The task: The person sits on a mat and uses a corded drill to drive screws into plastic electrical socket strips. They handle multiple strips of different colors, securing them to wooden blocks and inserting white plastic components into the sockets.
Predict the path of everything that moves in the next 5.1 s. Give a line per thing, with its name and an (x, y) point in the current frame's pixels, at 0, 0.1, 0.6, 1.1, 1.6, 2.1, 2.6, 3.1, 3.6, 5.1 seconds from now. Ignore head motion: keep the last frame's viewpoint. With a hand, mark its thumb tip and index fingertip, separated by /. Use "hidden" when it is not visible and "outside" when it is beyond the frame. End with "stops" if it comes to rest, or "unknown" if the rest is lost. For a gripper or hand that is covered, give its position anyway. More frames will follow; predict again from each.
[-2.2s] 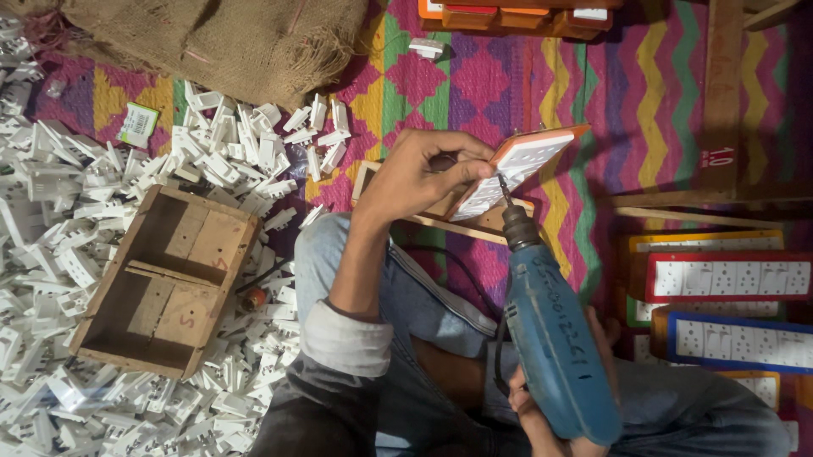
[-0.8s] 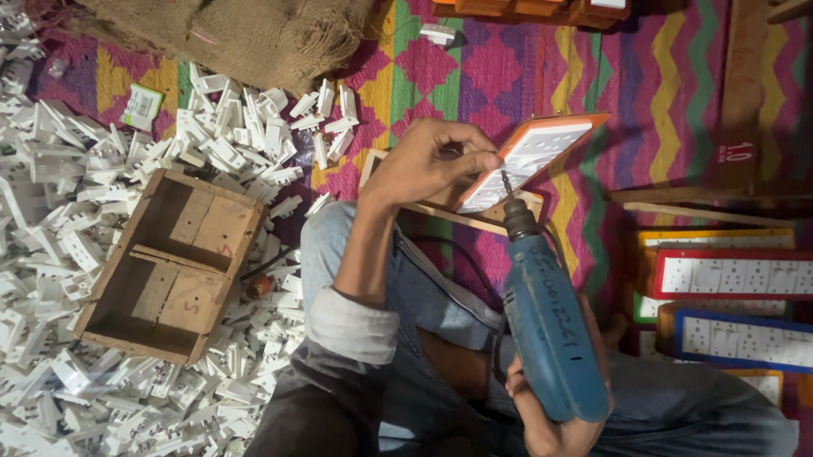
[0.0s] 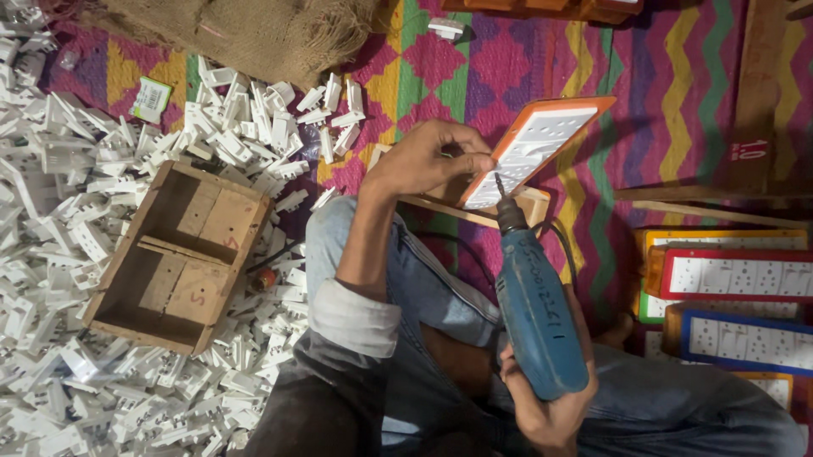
blue corded drill: (537, 305) (537, 306) (539, 305) (533, 301) (520, 288) stops
orange socket panel: (536, 150) (535, 149) (535, 149) (533, 143) (531, 125) (531, 123) (531, 122) (531, 122) (527, 120) (523, 115)
left hand: (490, 167)/(490, 161) (490, 167)/(488, 164) (486, 170)/(491, 161) (487, 169)/(487, 154) (483, 172)/(482, 159) (479, 172)/(477, 163) (478, 174)/(480, 159) (479, 175)/(477, 165) (478, 172)/(476, 163) (480, 180)/(492, 143)
right hand: (514, 363)/(566, 290) (515, 361)/(564, 291) (516, 364)/(549, 297) (510, 356)/(557, 291) (502, 342)/(525, 305) (501, 340)/(528, 300) (505, 343)/(546, 281) stops

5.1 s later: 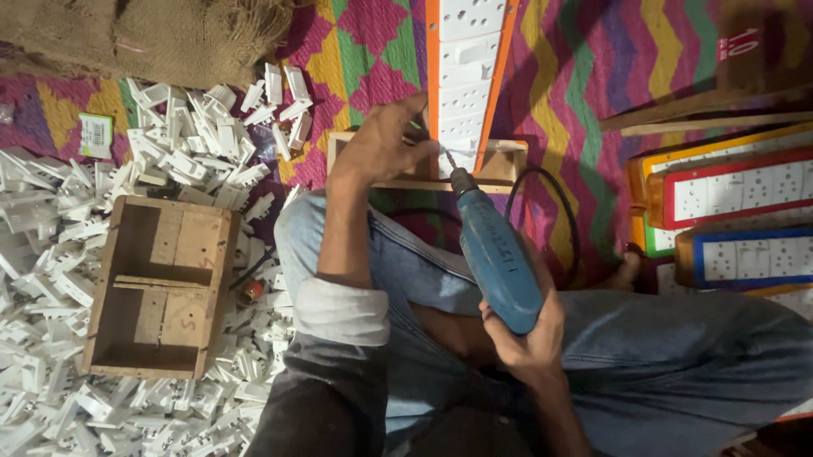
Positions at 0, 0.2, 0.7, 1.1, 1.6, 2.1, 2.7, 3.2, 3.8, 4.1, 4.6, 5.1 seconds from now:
blue corded drill: (495, 256) (492, 254) (489, 252) (486, 246) (480, 244) (491, 252) (497, 247) (560, 174) (536, 188) (531, 178) (526, 217) (526, 217)
orange socket panel: (467, 63) (470, 63) (454, 60) (456, 57) (451, 61) (455, 64) (454, 65) (398, 54) (395, 46) (391, 58) (324, 53) (333, 82)
narrow wooden socket box: (428, 163) (428, 163) (428, 163) (428, 163) (428, 163) (428, 163) (428, 163) (428, 163) (428, 163) (428, 163) (464, 195) outside
left hand: (437, 146)/(442, 104) (437, 146)/(443, 109) (431, 140)/(430, 89) (432, 139)/(425, 77) (432, 139)/(425, 85) (432, 148)/(427, 100) (433, 147)/(429, 107) (366, 74)/(344, 25) (336, 58)/(348, 25) (338, 48)/(348, 23) (302, 55)/(299, 14) (299, 73)/(308, 47)
right hand: (492, 312)/(526, 237) (489, 309)/(523, 236) (484, 306)/(514, 234) (482, 300)/(510, 229) (477, 293)/(506, 227) (487, 302)/(501, 241) (489, 296)/(513, 234) (551, 227)/(580, 154) (528, 240)/(530, 175) (492, 223)/(505, 160) (533, 255)/(563, 185) outside

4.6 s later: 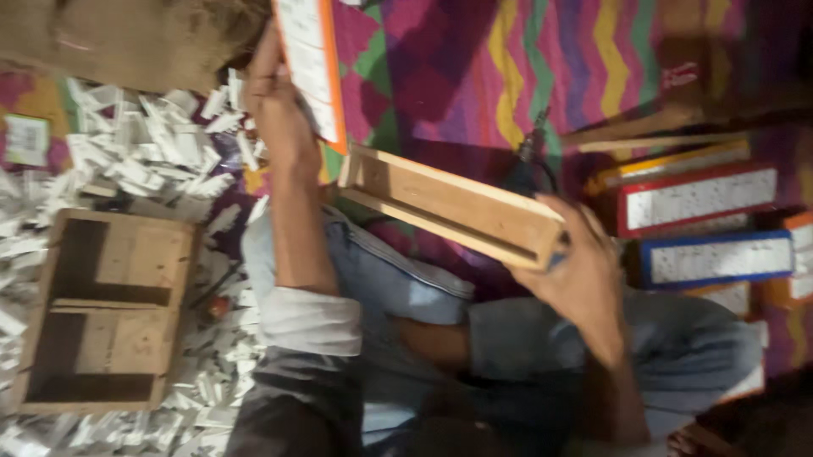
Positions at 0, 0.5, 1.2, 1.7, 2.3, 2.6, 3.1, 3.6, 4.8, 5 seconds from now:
orange socket panel: (309, 57) (327, 91) (335, 102) (349, 107) (327, 63) (346, 47) (390, 38) (426, 144) (521, 156) (680, 219)
narrow wooden socket box: (451, 207) outside outside outside (430, 180) (420, 156) (412, 160) (425, 170) (464, 156) (593, 227)
left hand: (285, 57)/(283, 13) (281, 75)/(292, 50) (293, 74)/(291, 99) (300, 61)/(302, 61) (322, 67)/(332, 45) (322, 84)/(323, 53) (378, 90)/(374, 56) (487, 164)/(458, 150) (479, 171)/(494, 109) (560, 245)/(582, 195)
right hand: (517, 265)/(548, 200) outside outside outside (499, 221)/(526, 148) (492, 179)/(512, 137) (501, 212)/(507, 185) (551, 248)/(549, 231) (544, 250)/(546, 226) (606, 274)/(626, 247)

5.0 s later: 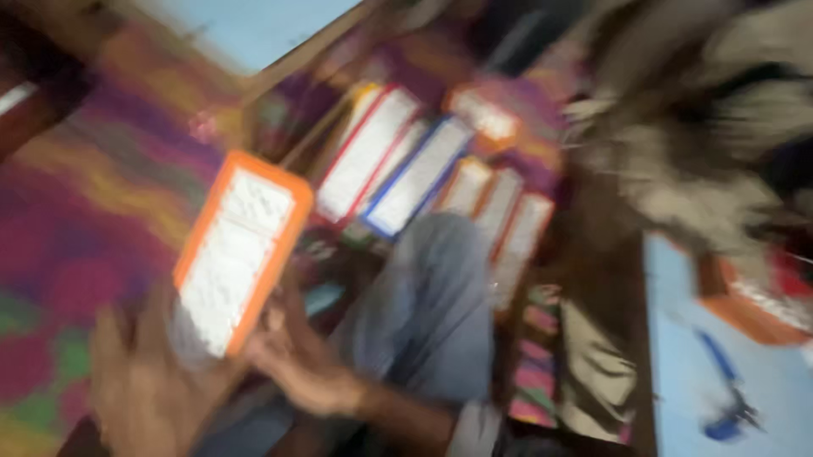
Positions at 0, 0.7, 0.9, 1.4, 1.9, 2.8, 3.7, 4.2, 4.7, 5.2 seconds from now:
blue corded drill: (318, 292) (318, 292) (318, 292) (318, 292) (318, 292) (318, 292) (188, 343) (201, 331) (219, 301) (312, 311)
orange socket panel: (239, 260) (510, 207) (463, 189) (433, 183) (443, 185) (410, 176) (416, 202) stops
narrow wooden socket box: (260, 286) (515, 217) hidden hidden hidden hidden hidden hidden hidden hidden
light blue socket panel: hidden hidden outside outside outside outside outside outside (64, 359) (93, 342)
narrow wooden socket box: hidden hidden hidden hidden hidden hidden outside outside (89, 368) (115, 347)
left hand: (233, 341)/(182, 305) (153, 345)/(140, 307) (121, 332)/(109, 307) (349, 265)/(335, 224) (353, 251)/(345, 214) (240, 254)/(197, 226) outside outside outside (77, 437)/outside
right hand: (266, 337)/(285, 281) (509, 187)/(528, 173) (458, 190)/(467, 183) (430, 190)/(434, 188) (429, 214)/(430, 193) (436, 201)/(435, 193) (258, 368)/(224, 296) (254, 339)/(223, 276) (249, 328)/(248, 252) (359, 373)/(339, 354)

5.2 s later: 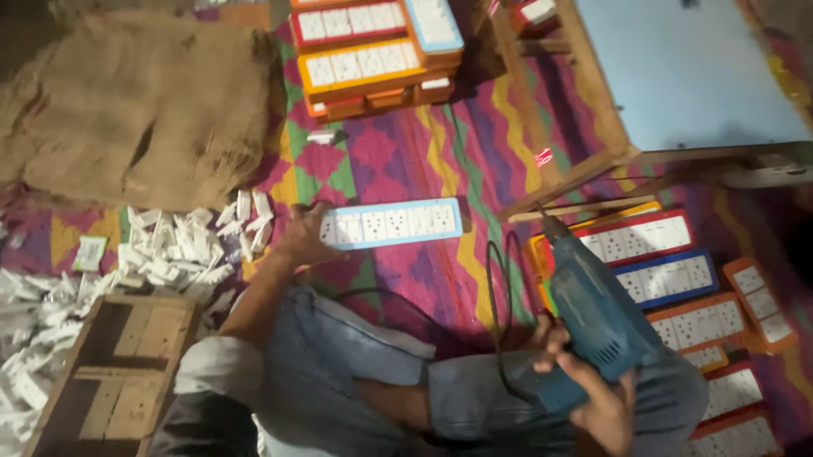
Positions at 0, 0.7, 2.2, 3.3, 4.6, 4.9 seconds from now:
blue corded drill: (597, 311) (435, 314) (418, 289) (376, 286) (341, 270) (355, 278)
light blue socket panel: (387, 223) (374, 266) (380, 271) (388, 274) stops
narrow wooden socket box: (387, 236) (354, 268) (343, 234) stops
left hand: (339, 260)/(333, 206) (418, 285)/(426, 238) (425, 274)/(434, 242) (430, 279)/(428, 237) (418, 274)/(415, 246) (412, 269)/(415, 249)
right hand: (547, 390)/(555, 361) (476, 383)/(477, 364) (478, 373)/(477, 357) (449, 375)/(454, 362) (424, 363)/(420, 365) (431, 371)/(433, 353)

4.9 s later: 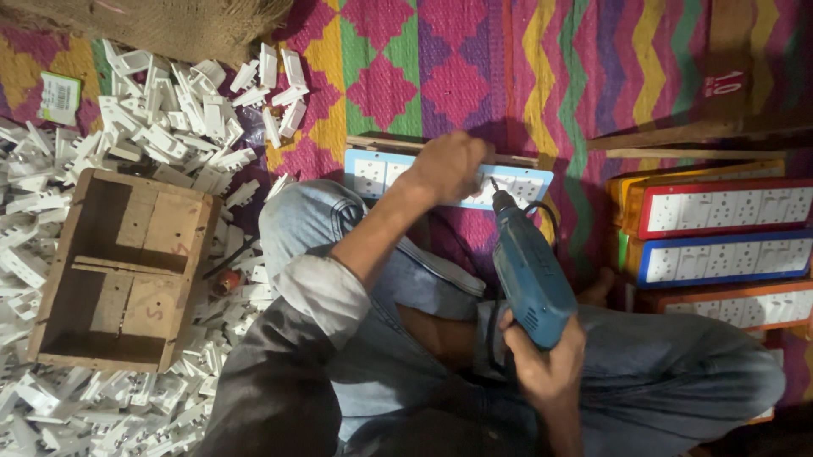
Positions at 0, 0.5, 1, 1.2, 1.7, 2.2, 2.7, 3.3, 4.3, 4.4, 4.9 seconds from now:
blue corded drill: (531, 275) (512, 279) (503, 284) (481, 275) (477, 273) (470, 273) (449, 270) (427, 265) (422, 263) (419, 263) (398, 260)
left hand: (477, 186)/(484, 160) (452, 180)/(464, 165) (441, 167)/(453, 161) (434, 162)/(442, 159) (434, 161)/(439, 159) (430, 166)/(437, 160) (426, 167)/(417, 150) (417, 163)/(405, 141) (414, 164)/(402, 143) (415, 165)/(400, 138) (393, 158)/(374, 133)
right hand: (515, 330)/(520, 310) (500, 336)/(507, 309) (493, 335)/(506, 287) (476, 334)/(500, 267) (468, 328)/(496, 258) (464, 332)/(493, 254) (448, 328)/(477, 249) (427, 321)/(455, 239) (420, 321)/(450, 238) (417, 321)/(449, 236) (400, 318)/(430, 231)

